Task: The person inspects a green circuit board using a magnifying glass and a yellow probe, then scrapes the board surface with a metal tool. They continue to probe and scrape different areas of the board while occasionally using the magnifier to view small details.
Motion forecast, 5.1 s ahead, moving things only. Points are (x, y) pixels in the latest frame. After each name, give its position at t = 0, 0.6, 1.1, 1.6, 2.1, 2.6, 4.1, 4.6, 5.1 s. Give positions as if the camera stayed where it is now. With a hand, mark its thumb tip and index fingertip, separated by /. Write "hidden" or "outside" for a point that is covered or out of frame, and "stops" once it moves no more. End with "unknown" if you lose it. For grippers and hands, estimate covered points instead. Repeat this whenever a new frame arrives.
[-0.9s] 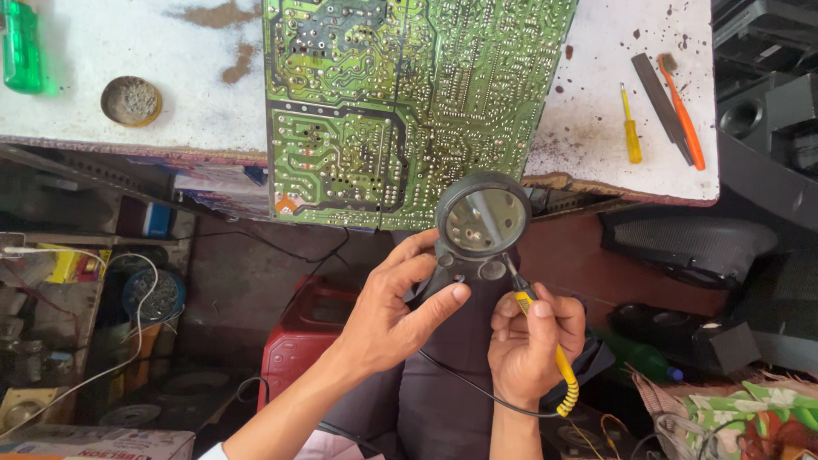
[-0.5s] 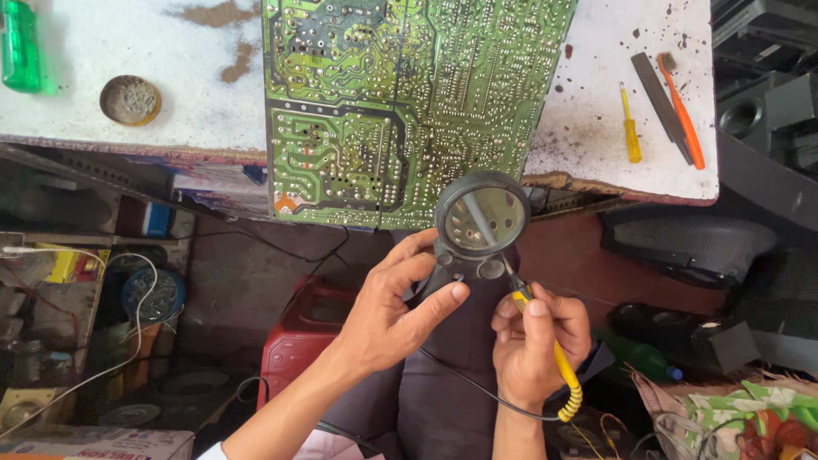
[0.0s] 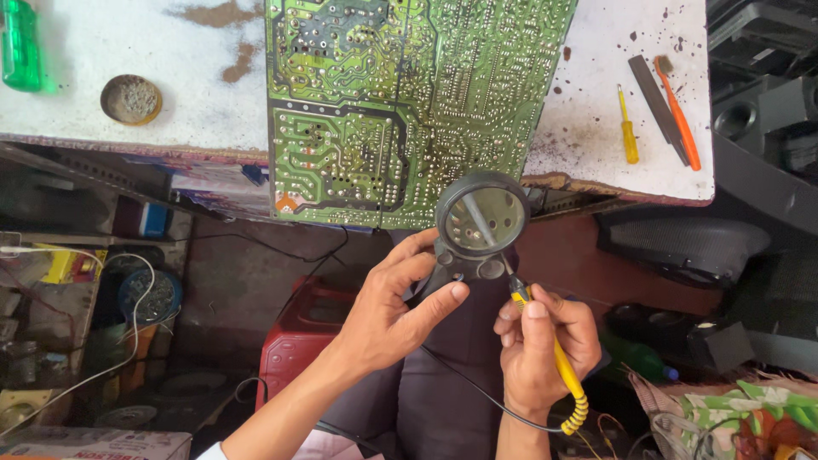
black magnifying glass: (481, 230) (474, 230) (464, 227) (465, 226) (480, 228) (481, 226) (470, 241) stops
yellow-handled soldering iron probe: (523, 302) (604, 289) (631, 241) (627, 231) (551, 313) (533, 300) (531, 316) (526, 322) (515, 316)
left hand: (461, 293)/(454, 274) (456, 295)/(451, 277) (454, 292)/(443, 286) (455, 291)/(439, 287) (462, 292)/(455, 274) (462, 294)/(456, 273) (450, 305)/(451, 280) (452, 308)/(457, 278) (453, 308)/(457, 276)
right hand: (534, 305)/(536, 298) (621, 290)/(614, 298) (646, 233)/(637, 248) (645, 226)/(636, 240) (572, 315)/(569, 311) (548, 300)/(548, 296) (546, 322)/(547, 314) (544, 326)/(541, 320) (528, 321)/(527, 313)

